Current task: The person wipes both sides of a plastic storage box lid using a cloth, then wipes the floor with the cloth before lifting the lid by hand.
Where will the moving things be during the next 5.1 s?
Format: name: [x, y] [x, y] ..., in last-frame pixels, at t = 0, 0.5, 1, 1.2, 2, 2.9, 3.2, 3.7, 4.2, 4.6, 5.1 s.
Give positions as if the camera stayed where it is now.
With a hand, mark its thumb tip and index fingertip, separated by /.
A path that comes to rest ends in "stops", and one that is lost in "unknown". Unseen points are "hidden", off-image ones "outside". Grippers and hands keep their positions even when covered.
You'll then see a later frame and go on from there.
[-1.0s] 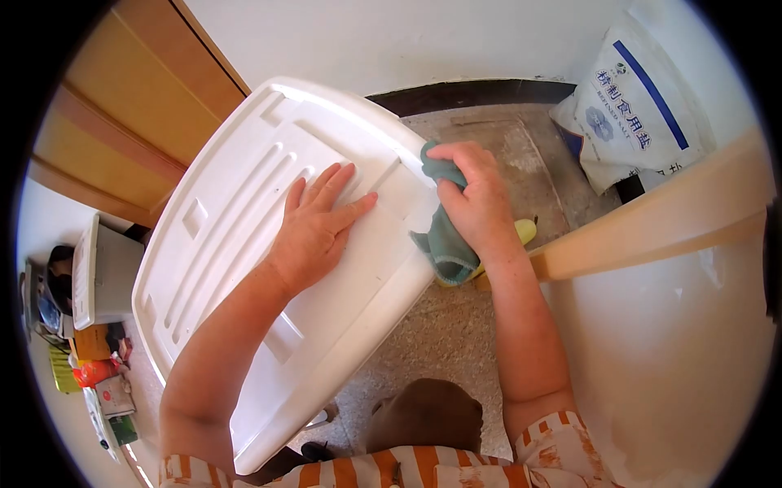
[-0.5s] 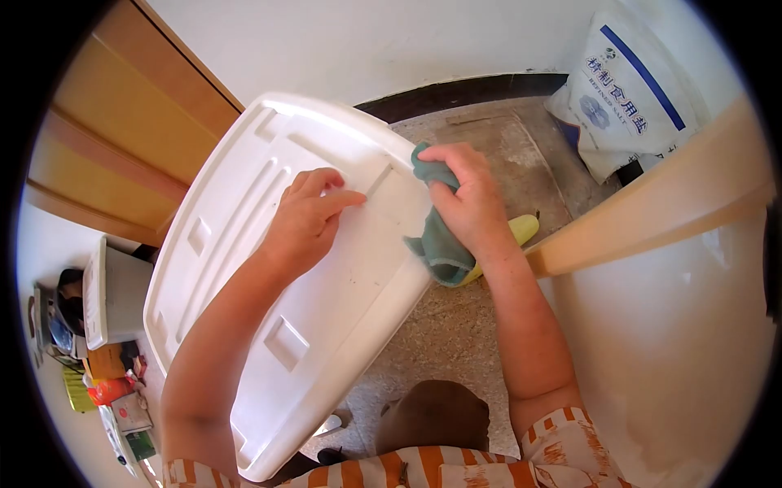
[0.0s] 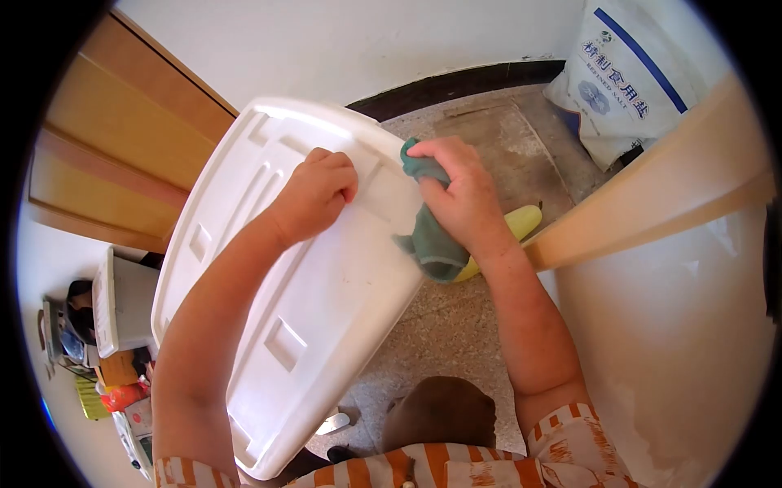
green cloth: [434, 232] [436, 233] [418, 249] [417, 186] [376, 196] [394, 218] [342, 335] [385, 199] [405, 194] [315, 319] [170, 483]
left hand: [336, 196]/[351, 192] [353, 199]/[352, 155] [302, 208]/[320, 174] [297, 206]/[313, 173] [296, 206]/[308, 182] [301, 200]/[316, 184] [301, 200]/[315, 183] [334, 194]/[341, 182] [179, 384]/[173, 371] [222, 413]/[196, 399] outside/[185, 454]
right hand: [432, 174]/[422, 155] [433, 177]/[423, 157] [396, 182]/[390, 165] [368, 198]/[365, 185] [347, 226]/[339, 218] [380, 253]/[368, 252] [297, 417]/[286, 418] [436, 190]/[428, 179] [469, 180]/[462, 172] [379, 289]/[374, 283] [159, 458]/[154, 445]

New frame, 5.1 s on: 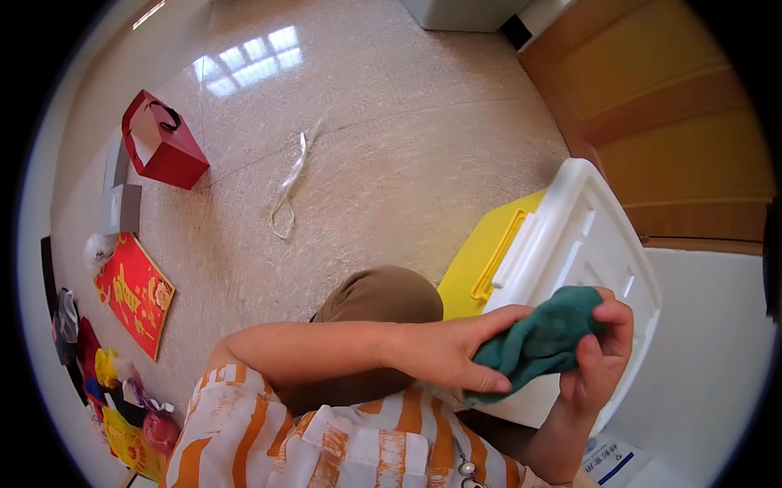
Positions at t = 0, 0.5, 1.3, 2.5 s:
green cloth: [540, 338] [318, 209] [363, 162] [442, 185]
white plastic storage box lid: [586, 274] [586, 274] [586, 274] [582, 319]
left hand: [509, 376]/[544, 324] [313, 245]/[319, 234] [374, 195]/[392, 185] [552, 239]/[549, 195]
right hand: [601, 343]/[607, 316] [537, 263]/[537, 248] [532, 264]/[528, 244] [599, 416]/[616, 418]

